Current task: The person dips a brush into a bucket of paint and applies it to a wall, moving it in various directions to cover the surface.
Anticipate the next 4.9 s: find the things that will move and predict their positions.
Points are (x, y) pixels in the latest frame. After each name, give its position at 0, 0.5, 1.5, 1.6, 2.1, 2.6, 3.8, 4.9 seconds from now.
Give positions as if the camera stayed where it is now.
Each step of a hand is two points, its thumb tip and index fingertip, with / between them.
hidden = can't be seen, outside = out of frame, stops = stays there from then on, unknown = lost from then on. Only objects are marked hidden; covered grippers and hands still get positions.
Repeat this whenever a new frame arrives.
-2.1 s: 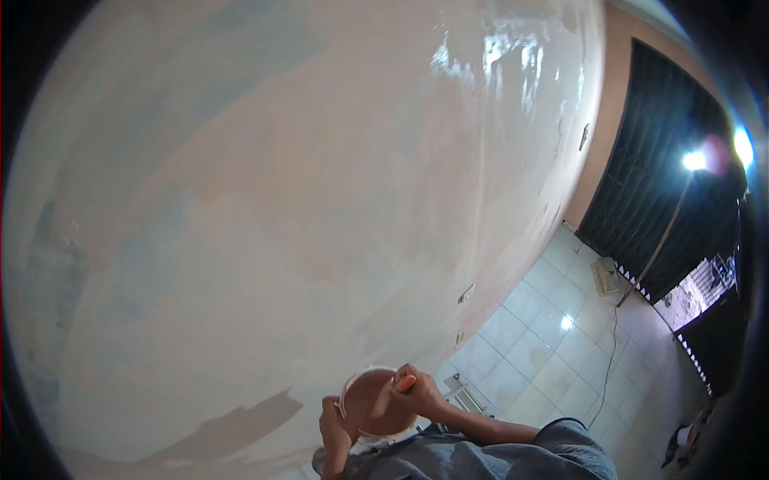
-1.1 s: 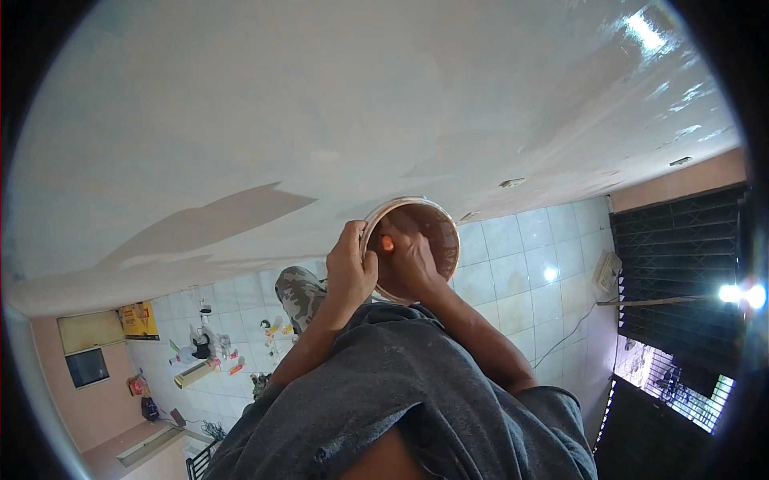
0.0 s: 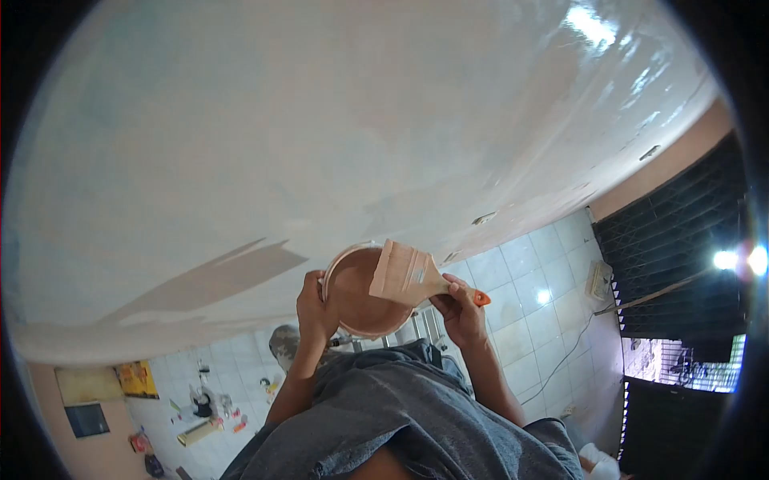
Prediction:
small white paint bucket: (369, 290) (364, 291) (358, 293) (358, 293) (357, 293) (358, 294) (357, 295) (350, 292)
wide paintbrush with orange handle tip: (422, 281) (473, 220) (487, 184) (528, 143) (495, 198) (616, 70) (514, 207) (608, 112)
left hand: (335, 284)/(326, 277) (323, 296)/(322, 279) (319, 294)/(317, 280) (317, 295)/(314, 281) (317, 296)/(314, 283) (317, 297)/(312, 282) (316, 297)/(313, 281) (306, 296)/(305, 280)
right hand: (454, 286)/(445, 278) (498, 243)/(493, 232) (507, 188)/(501, 182) (552, 160)/(542, 149) (516, 210)/(509, 203) (643, 114)/(628, 95) (528, 209)/(522, 205) (628, 139)/(618, 126)

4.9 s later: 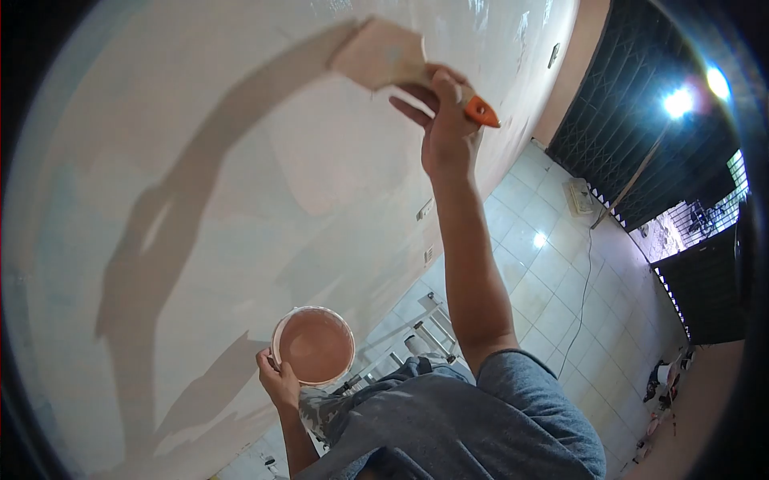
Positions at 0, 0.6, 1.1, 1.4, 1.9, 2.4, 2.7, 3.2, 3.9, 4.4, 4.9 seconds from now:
small white paint bucket: (314, 346) (309, 352) (308, 354) (305, 361) (305, 353) (303, 358) (302, 356) (305, 357) (309, 353) stops
wide paintbrush with orange handle tip: (406, 70) (390, 200) (305, 127) (381, 251) (221, 132) (320, 216) (267, 102) (373, 219) (396, 234) (390, 107) (417, 214)
right hand: (441, 79)/(430, 72) (400, 202)/(397, 199) (346, 147)/(340, 136) (393, 250)/(391, 246) (267, 153)/(260, 137) (348, 232)/(347, 221) (309, 131)/(302, 113) (386, 220)/(383, 214) (411, 233)/(406, 229) (426, 125)/(415, 115) (427, 211)/(423, 209)

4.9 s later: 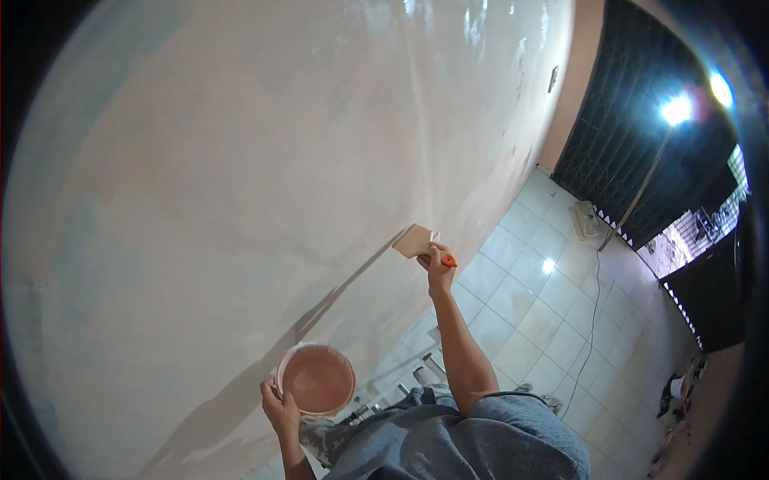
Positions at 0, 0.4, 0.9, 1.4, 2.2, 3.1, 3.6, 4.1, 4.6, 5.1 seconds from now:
wide paintbrush with orange handle tip: (422, 246) (430, 80) (444, 200) outside (379, 51) (403, 226) (323, 118) (370, 113) (413, 270) (399, 186)
left hand: (284, 394)/(276, 384) (284, 393)/(276, 382) (284, 394)/(276, 383) (286, 392)/(276, 381) (286, 390)/(277, 383) (287, 393)/(277, 385) (287, 393)/(280, 387) (285, 392)/(278, 384) (291, 383)/(287, 371) (298, 385)/(295, 374)
right hand: (432, 243)/(428, 241) (466, 92)/(453, 84) (458, 194)/(453, 192) (471, 3)/outside (423, 71)/(409, 66) (423, 216)/(418, 211) (366, 136)/(357, 127) (404, 137)/(399, 124) (424, 268)/(423, 265) (429, 203)/(421, 189)

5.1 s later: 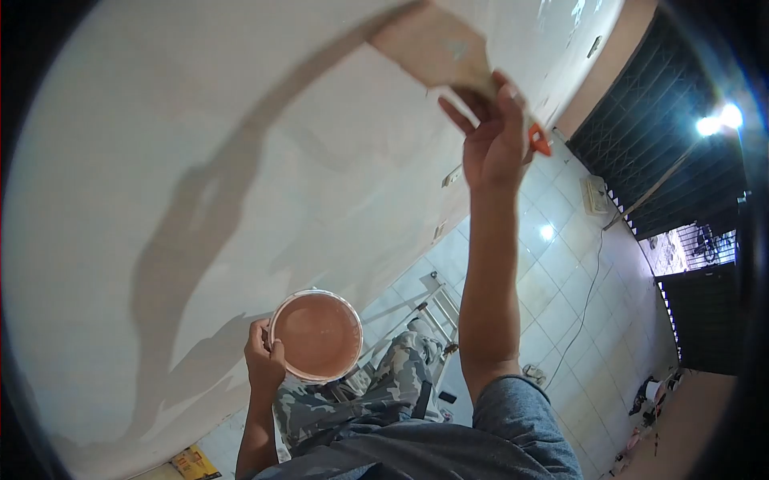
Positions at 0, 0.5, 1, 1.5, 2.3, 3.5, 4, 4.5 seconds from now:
small white paint bucket: (315, 336) (315, 349) (316, 354) (315, 358) (309, 361) (323, 360) (317, 366) (292, 375)
wide paintbrush with orange handle tip: (461, 67) (427, 207) (454, 231) (323, 356) (341, 353) (358, 348) (355, 351) (323, 360)
left hand: (276, 340)/(273, 325) (277, 351)/(273, 337) (282, 354)/(276, 341) (288, 360)/(278, 345) (280, 364)/(274, 350) (290, 364)/(280, 353) (286, 367)/(276, 357) (261, 377)/(251, 366)
right hand: (506, 96)/(490, 80) (449, 208)/(442, 202) (496, 263)/(490, 238) (323, 356)/(323, 349) (352, 354)/(350, 347) (378, 346)/(372, 337) (375, 352)/(371, 342) (345, 366)/(345, 348)

